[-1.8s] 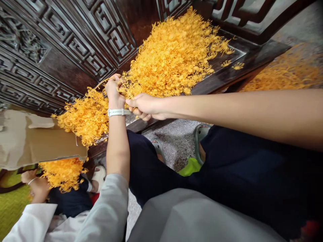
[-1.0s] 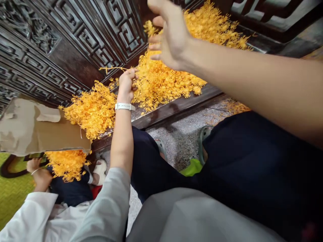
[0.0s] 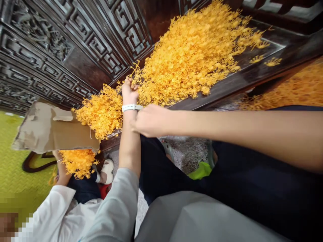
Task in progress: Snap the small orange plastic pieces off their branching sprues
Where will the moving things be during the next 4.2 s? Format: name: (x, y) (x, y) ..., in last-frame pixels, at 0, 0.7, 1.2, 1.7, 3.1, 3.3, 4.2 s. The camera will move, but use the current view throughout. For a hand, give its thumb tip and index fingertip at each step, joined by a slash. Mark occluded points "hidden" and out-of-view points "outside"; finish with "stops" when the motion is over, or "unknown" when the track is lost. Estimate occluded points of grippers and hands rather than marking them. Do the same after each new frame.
orange plastic branching sprue: (133, 75) (124, 82) (119, 82) (132, 76) (126, 75) (137, 60) (137, 49)
left hand: (125, 77)/(127, 77) (124, 70)/(127, 76) (115, 70)/(121, 74) (128, 58)/(137, 65) (131, 65)/(133, 71) (141, 50)/(142, 48) (145, 47)/(142, 59)
right hand: (135, 126)/(137, 126) (143, 135)/(152, 133) (180, 39)/(179, 47) (148, 82)/(149, 84) (208, 7)/(208, 12) outside unknown

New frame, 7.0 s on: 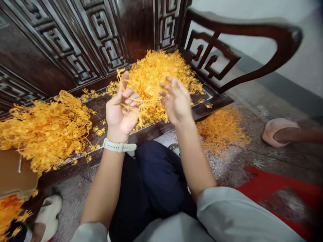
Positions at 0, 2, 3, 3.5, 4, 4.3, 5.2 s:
orange plastic branching sprue: (129, 99) (99, 107) (125, 119) (99, 103) (99, 107) (125, 111) (121, 104)
left hand: (121, 89)/(122, 74) (94, 98)/(86, 101) (124, 101)/(114, 99) (105, 101)/(99, 102) (105, 104)/(91, 98) (123, 101)/(113, 95) (122, 98)/(118, 92)
right hand: (169, 80)/(164, 86) (201, 136)/(192, 126) (125, 146)/(139, 155) (128, 239)/(151, 235) (162, 81)/(134, 95) (135, 130)/(134, 136) (144, 127)/(141, 128)

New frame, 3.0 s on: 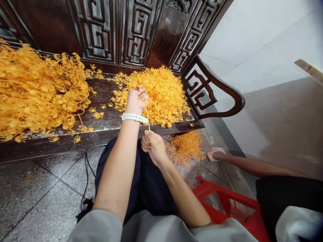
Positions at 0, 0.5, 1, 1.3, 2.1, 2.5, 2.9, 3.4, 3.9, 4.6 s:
orange plastic branching sprue: (145, 108) (118, 82) (126, 86) (151, 100) (143, 93) (152, 100) (144, 114) (128, 91) (147, 100) (129, 89)
left hand: (144, 91)/(138, 86) (122, 84)/(120, 81) (131, 86)/(124, 74) (145, 91)/(144, 82) (145, 89)/(149, 81) (153, 95)/(160, 86) (138, 95)/(133, 88) (132, 89)/(126, 80) (151, 95)/(150, 86) (129, 89)/(132, 81)
right hand: (145, 130)/(151, 142) (128, 216)/(147, 213) (198, 90)/(165, 90) (159, 118)/(150, 124) (161, 120)/(154, 121) (163, 121)/(158, 123) (163, 140)/(155, 146) (213, 177)/(187, 180) (172, 120)/(160, 123) (174, 147)/(169, 165)

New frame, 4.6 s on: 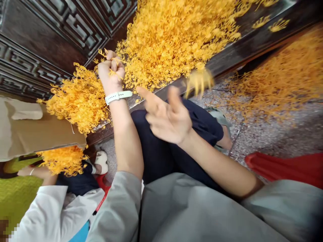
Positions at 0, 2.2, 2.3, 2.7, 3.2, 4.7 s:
left hand: (114, 64)/(105, 54) (111, 101)/(109, 99) (110, 100)/(108, 99) (98, 106)/(97, 107) unknown
right hand: (152, 110)/(148, 134) (145, 97)/(147, 95) (146, 89)/(148, 89) (117, 114)/(113, 105) (117, 100)/(117, 89) outside

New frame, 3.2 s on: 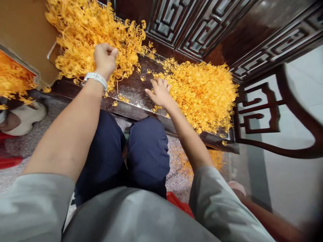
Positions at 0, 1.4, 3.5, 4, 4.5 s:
orange plastic sprue cluster with flower pieces: hidden (220, 41) (290, 123) (295, 122) (321, 94)
right hand: (145, 89)/(150, 80) (229, 36)/(223, 45) (301, 126)/(281, 131) outside/(309, 128) outside

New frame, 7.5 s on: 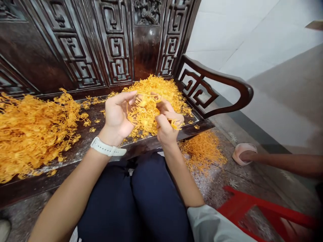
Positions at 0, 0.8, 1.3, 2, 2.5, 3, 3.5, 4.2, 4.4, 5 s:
orange plastic sprue cluster with flower pieces: (146, 110) (147, 106) (142, 110) (124, 87) (153, 114) (137, 80) (145, 84) (159, 139) (155, 156) (102, 122)
right hand: (156, 116)/(157, 127) (172, 109)/(168, 113) (168, 106)/(169, 110) (168, 113)/(173, 125) (152, 113)/(156, 110) (158, 111)/(162, 111) (169, 109)/(162, 109) (190, 119)/(178, 133) (201, 156)/(189, 171) (286, 153)/(268, 163)

